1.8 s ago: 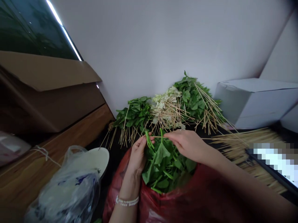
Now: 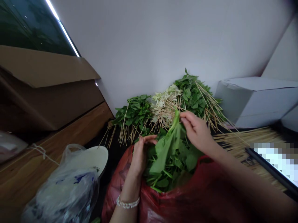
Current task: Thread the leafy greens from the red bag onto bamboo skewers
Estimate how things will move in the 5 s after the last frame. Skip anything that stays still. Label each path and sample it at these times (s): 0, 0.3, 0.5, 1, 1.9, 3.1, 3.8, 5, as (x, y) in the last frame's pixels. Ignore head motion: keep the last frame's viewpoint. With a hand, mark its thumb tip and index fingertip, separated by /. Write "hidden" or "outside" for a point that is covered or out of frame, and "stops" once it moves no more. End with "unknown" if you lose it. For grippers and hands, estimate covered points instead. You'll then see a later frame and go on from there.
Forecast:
bamboo skewer with leafy greens: (176, 121) (199, 114) (197, 113) (193, 115) (161, 137) (161, 137) (159, 140) (196, 105)
leafy green sprig: (167, 146) (215, 152) (204, 151) (207, 158) hidden hidden hidden hidden
leafy green sprig: hidden hidden (161, 147) (150, 139) (150, 149) (149, 148) (150, 149) hidden
left hand: (140, 136)/(156, 137) (152, 139)/(153, 135) (170, 157)/(164, 136) (147, 136)/(147, 137) (153, 139)/(150, 137) (150, 138)/(149, 136) (153, 140)/(151, 140) (172, 178)/(173, 174)
right hand: (182, 119)/(177, 121) (195, 110)/(190, 109) (195, 109)/(190, 109) (191, 112)/(184, 112) (169, 138)/(163, 141) (173, 139)/(164, 140) (171, 143)/(162, 142) (202, 105)/(197, 109)

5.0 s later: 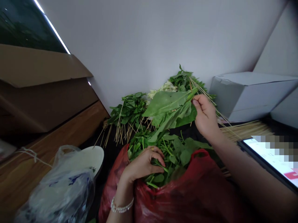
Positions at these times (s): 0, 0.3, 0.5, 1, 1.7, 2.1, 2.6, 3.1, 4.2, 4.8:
bamboo skewer with leafy greens: (189, 101) (187, 96) (182, 98) (174, 103) (154, 135) (154, 135) (153, 137) (150, 137) (120, 94) (126, 102)
leafy green sprig: (161, 166) (145, 136) (152, 138) (133, 136) (144, 152) (144, 153) (144, 154) (147, 151) hidden hidden
left hand: (167, 174)/(168, 170) (145, 138)/(143, 134) (149, 139)/(145, 132) (131, 134)/(130, 131) (143, 137)/(140, 133) (141, 137)/(141, 134) (144, 137)/(143, 136) (151, 142)/(148, 134) (126, 135)/(134, 130) (129, 135)/(137, 132)
right hand: (194, 101)/(190, 106) (196, 99)/(191, 103) (191, 101)/(186, 106) (183, 107)/(178, 109) (162, 135)/(156, 138) (162, 135)/(155, 138) (163, 138)/(157, 143) (160, 138)/(153, 140) (144, 98)/(145, 99) (146, 109)/(147, 105)

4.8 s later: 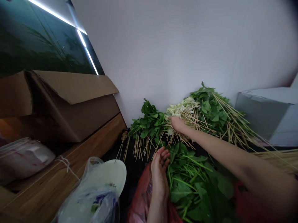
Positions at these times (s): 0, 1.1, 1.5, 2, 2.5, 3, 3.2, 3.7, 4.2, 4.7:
bamboo skewer: hidden hidden hidden (244, 149) (234, 146) (231, 158) (229, 160) (221, 159) (215, 162) (214, 165)
green stem: hidden hidden hidden hidden hidden (191, 160) (190, 160) (186, 166) (180, 162) (179, 162)
left hand: (158, 152)/(163, 148) (164, 151)/(168, 150) (165, 150)/(169, 150) (167, 151)/(170, 151) (173, 154)/(175, 153) (174, 155)/(176, 154) (175, 156)/(177, 156) (194, 168)/(193, 164) (187, 163)/(185, 158) (187, 164)/(183, 159)
right hand: (167, 122)/(168, 119) (205, 126)/(199, 125) (249, 149)/(245, 153) (238, 156)/(236, 157) (219, 144)/(212, 143) (204, 166)/(209, 165) (211, 163)/(211, 165) (195, 163)/(196, 166) (199, 163)/(191, 162) (198, 166)/(192, 164)

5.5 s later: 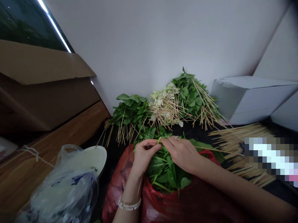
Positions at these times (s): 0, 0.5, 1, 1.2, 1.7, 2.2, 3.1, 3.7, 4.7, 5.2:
bamboo skewer: (183, 144) (179, 141) (195, 125) (198, 123) (199, 123) (178, 136) (181, 144) (197, 128) (173, 140) (173, 138)
green stem: (158, 144) (152, 149) (169, 132) (170, 129) (171, 130) (161, 142) (157, 150) (167, 131) (160, 142) (161, 145)
thin green stem: hidden hidden hidden (159, 157) (159, 138) (153, 137) (156, 146) hidden hidden hidden
thin green stem: hidden hidden hidden hidden hidden hidden hidden (168, 148) (145, 140) (145, 138)
left hand: (162, 146)/(158, 143) (154, 140)/(154, 140) (160, 154)/(166, 155) (160, 162)/(164, 160) (156, 140)/(156, 143) (153, 138)/(154, 137) (156, 143)/(157, 143) (168, 151)/(167, 151) (146, 139)/(145, 135) (146, 139)/(145, 135)
right hand: (169, 145)/(163, 144) (171, 141)/(165, 142) (182, 125)/(176, 128) (184, 123)/(177, 126) (183, 123)/(178, 126) (173, 137)/(166, 137) (165, 145)/(166, 149) (177, 127)/(178, 135) (169, 141)/(168, 142) (173, 140)/(164, 135)

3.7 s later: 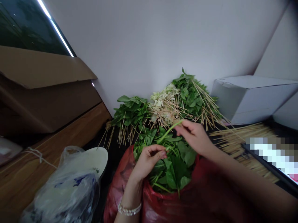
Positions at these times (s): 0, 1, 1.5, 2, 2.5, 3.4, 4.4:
bamboo skewer: (197, 129) (173, 141) (173, 140) (173, 140) (174, 142) (196, 128) (198, 125)
green stem: (168, 132) (160, 143) (161, 146) (162, 147) (162, 148) (168, 132) (169, 130)
thin green stem: (168, 149) (146, 141) (145, 140) (146, 140) (148, 142) hidden hidden
left hand: (168, 153)/(167, 152) (146, 140)/(145, 136) (146, 141)/(145, 136) (147, 141)/(145, 137) (149, 142)/(146, 140) (172, 159)/(173, 154) (162, 147)/(162, 142)
right hand: (176, 128)/(178, 136) (169, 143)/(168, 143) (173, 141)/(164, 136) (174, 141)/(165, 137) (174, 144)/(164, 140) (181, 127)/(175, 125) (182, 124)/(175, 123)

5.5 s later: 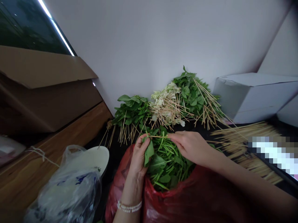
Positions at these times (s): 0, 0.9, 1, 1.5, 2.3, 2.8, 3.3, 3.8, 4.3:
bamboo skewer: (177, 139) (177, 139) (177, 139) (176, 141) (198, 124) (198, 123) (177, 140) (177, 139) (178, 143)
broad green leaf: hidden (149, 148) (150, 148) (151, 149) (167, 128) (168, 131) (157, 155) (157, 154) (157, 157)
dark green leaf: hidden hidden hidden hidden (160, 156) (148, 151) (145, 150) (146, 150) (151, 154)
right hand: (177, 140)/(167, 139) (176, 141)/(167, 141) (177, 142)/(167, 141) (175, 144)/(165, 144) (186, 122)/(180, 124) (186, 121)/(178, 122) (174, 141)/(165, 141) (175, 142)/(164, 140) (174, 146)/(164, 142)

